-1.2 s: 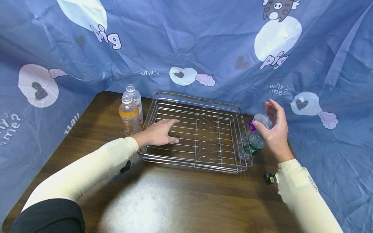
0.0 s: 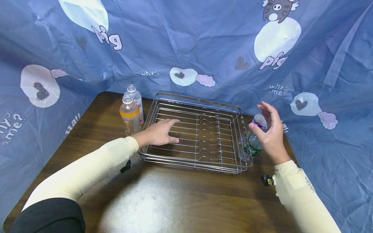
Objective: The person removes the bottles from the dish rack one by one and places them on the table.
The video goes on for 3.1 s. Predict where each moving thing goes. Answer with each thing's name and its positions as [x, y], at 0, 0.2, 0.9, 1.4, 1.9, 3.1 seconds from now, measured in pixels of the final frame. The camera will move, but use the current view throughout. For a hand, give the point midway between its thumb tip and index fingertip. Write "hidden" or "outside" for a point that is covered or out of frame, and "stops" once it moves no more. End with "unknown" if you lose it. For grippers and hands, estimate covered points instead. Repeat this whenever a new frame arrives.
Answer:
right hand: [250, 113] [248, 114] [235, 119] [229, 123] [224, 126] [219, 131]

